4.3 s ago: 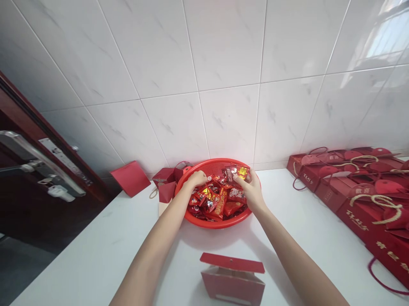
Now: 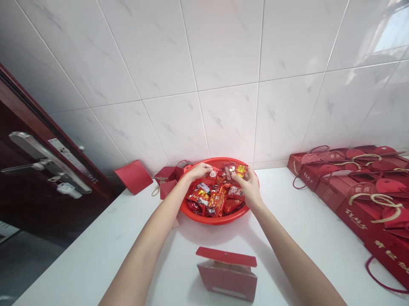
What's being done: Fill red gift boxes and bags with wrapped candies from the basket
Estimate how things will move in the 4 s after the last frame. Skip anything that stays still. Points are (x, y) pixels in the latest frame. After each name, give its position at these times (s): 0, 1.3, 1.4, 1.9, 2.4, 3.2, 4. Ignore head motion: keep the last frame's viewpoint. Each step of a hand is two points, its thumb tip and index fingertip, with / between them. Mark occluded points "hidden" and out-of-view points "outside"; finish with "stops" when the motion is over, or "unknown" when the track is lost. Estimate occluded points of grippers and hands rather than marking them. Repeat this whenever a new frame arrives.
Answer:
red paper gift bag with window: (228, 275) (230, 270) (231, 268) (239, 261) (239, 262) (240, 263) (241, 259)
handful of red and yellow wrapped candies: (235, 173) (256, 218) (254, 220) (242, 222) (243, 221) (232, 243) hidden
right hand: (231, 173)/(236, 169) (260, 229)/(249, 197) (255, 238)/(242, 204) (241, 240)/(244, 227) (241, 238)/(246, 232) (238, 250)/(226, 251) (236, 244)/(234, 251)

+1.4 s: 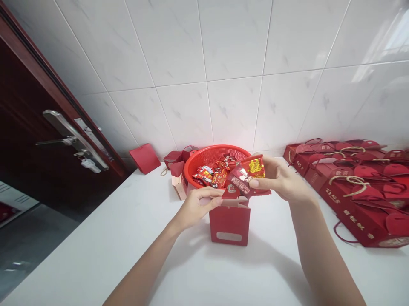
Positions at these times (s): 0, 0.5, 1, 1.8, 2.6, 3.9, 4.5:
red paper gift bag with window: (229, 222) (236, 217) (236, 217) (237, 220) (237, 216) (239, 210) (238, 211)
handful of red and yellow wrapped candies: (249, 174) (240, 182) (241, 183) (231, 201) hidden hidden hidden
left hand: (224, 200)/(227, 196) (234, 208)/(241, 191) (234, 207)/(240, 190) (233, 211)/(237, 189) (234, 202)/(238, 189) (231, 194)/(231, 193) (228, 195)/(229, 186)
right hand: (249, 183)/(242, 166) (239, 192)/(241, 185) (239, 194)/(243, 191) (236, 205)/(227, 207) (235, 200)/(233, 205) (245, 187)/(246, 197) (248, 193)/(243, 196)

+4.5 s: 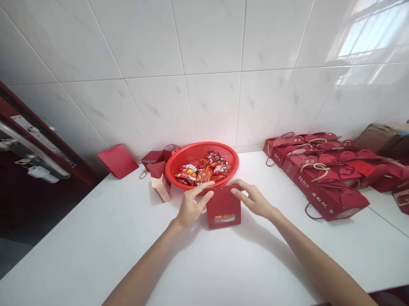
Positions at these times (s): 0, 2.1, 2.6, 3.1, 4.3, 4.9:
red paper gift bag with window: (223, 207) hidden hidden hidden (360, 188) (360, 188)
red paper gift bag with window: (118, 161) (118, 161) (115, 157) (113, 153) (217, 218) (208, 221)
left hand: (212, 192)/(213, 183) (119, 152)/(118, 146) unknown

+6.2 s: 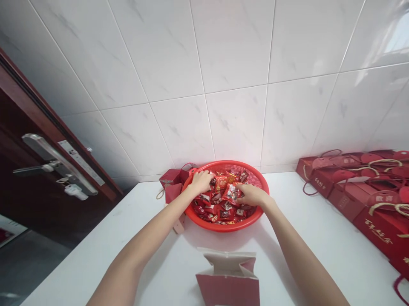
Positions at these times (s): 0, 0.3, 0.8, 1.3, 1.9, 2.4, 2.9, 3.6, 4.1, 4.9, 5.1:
handful of red and white wrapped candies: (233, 193) (234, 197) (237, 197) (242, 185) (253, 177) (245, 177) (237, 182) (244, 179) (250, 177) stops
left hand: (208, 186)/(213, 182) (213, 196)/(215, 194) (218, 205)/(221, 200) (221, 195)/(225, 191) (224, 189)/(221, 191) (222, 187)/(219, 188) (227, 191)/(229, 192) (223, 209)/(226, 205) (238, 209)/(244, 207) (230, 206)/(235, 206) (232, 205)/(231, 206)
right hand: (236, 201)/(234, 193) (237, 197)/(235, 190) (239, 208)/(232, 189) (239, 187)/(235, 182) (252, 172)/(252, 173) (242, 177)/(245, 175) (235, 178)/(236, 178) (241, 176)/(245, 172) (245, 173)/(250, 172) stops

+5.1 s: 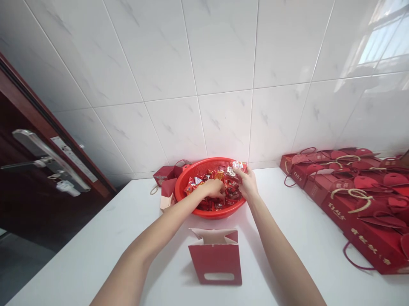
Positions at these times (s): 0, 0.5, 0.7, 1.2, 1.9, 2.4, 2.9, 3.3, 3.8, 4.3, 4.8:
red paper gift bag with window: (216, 258) (216, 258) (216, 258) (216, 258) (219, 253) (221, 256) (224, 255) (226, 255) (226, 253) (225, 237) (225, 230)
handful of red and white wrapped candies: (237, 169) (232, 168) (228, 174) (218, 186) (231, 190) (213, 215) (218, 213) (216, 238) hidden hidden hidden
left hand: (222, 196)/(221, 197) (214, 188)/(211, 187) (221, 202)/(218, 193) (222, 208)/(210, 193) (208, 230)/(212, 238) (212, 255)/(217, 229) (216, 264)/(223, 227) (217, 259)/(225, 224) (218, 245)/(225, 222) (214, 216)/(219, 212) (213, 207)/(215, 200)
right hand: (232, 167)/(238, 165) (224, 170)/(230, 164) (218, 179)/(227, 171) (205, 207)/(213, 186) (219, 205)/(225, 184) (205, 236)/(205, 214) (219, 213)/(217, 205) (222, 240)/(212, 241) (222, 229)/(213, 228) (232, 210)/(226, 195) (228, 203)/(225, 197)

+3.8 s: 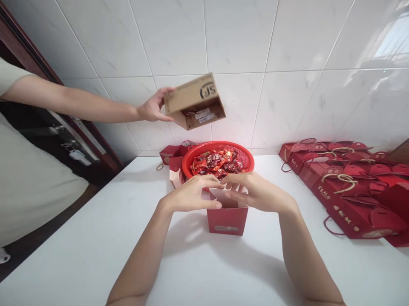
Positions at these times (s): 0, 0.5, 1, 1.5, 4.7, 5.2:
red paper gift bag with window: (228, 214) (227, 204) (227, 200) (227, 202) hidden hidden
left hand: (223, 206)/(229, 191) (220, 186)/(223, 184) (219, 180)/(220, 174) (219, 185)/(218, 184) (176, 156)/(162, 147) unknown
right hand: (228, 193)/(221, 192) (236, 180)/(232, 169) (233, 176)/(229, 172) (231, 178)/(229, 181) (251, 218)/(248, 224) unknown

